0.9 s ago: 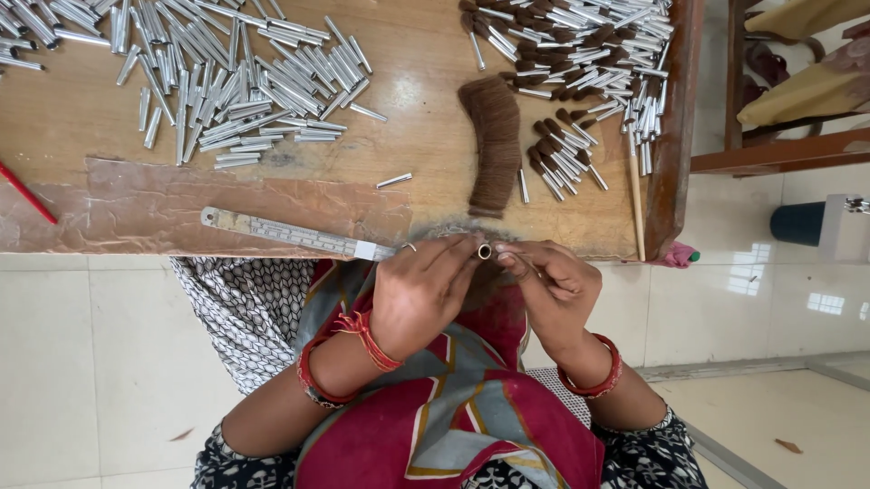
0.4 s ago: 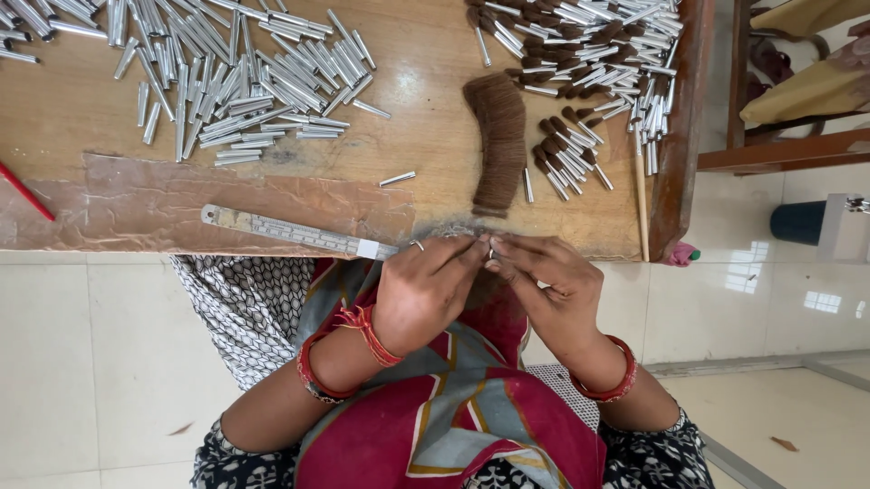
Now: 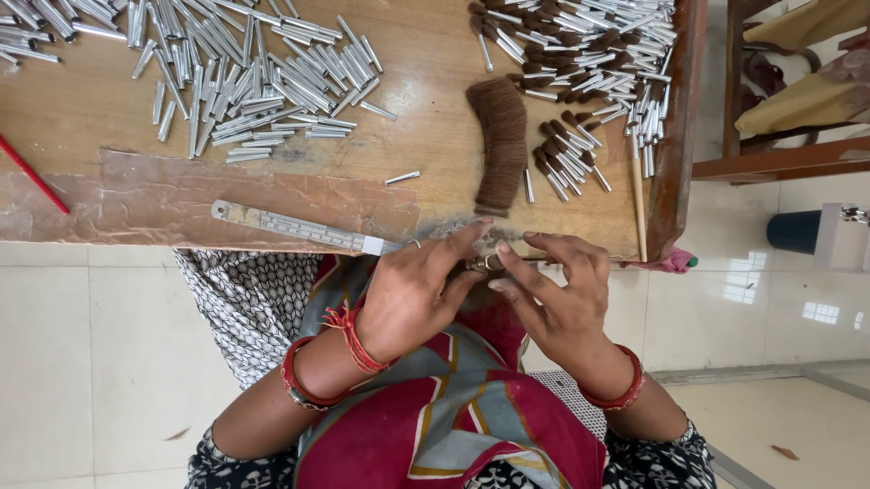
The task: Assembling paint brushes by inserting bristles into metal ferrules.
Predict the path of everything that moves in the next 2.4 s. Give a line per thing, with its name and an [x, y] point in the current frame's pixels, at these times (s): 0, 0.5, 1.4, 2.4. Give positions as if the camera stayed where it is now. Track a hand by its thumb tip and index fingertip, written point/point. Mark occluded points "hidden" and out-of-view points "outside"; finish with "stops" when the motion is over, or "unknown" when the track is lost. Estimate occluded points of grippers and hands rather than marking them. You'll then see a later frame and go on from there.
small brass cylindrical bristle mould: [489, 262] [493, 257] [486, 249] [476, 238]
left hand: [476, 273]/[481, 217] [470, 271]/[480, 214] [484, 275]/[465, 249] [469, 260]/[466, 246]
right hand: [496, 283]/[501, 250] [502, 266]/[504, 245] [501, 264]/[497, 235] [492, 249]/[486, 227]

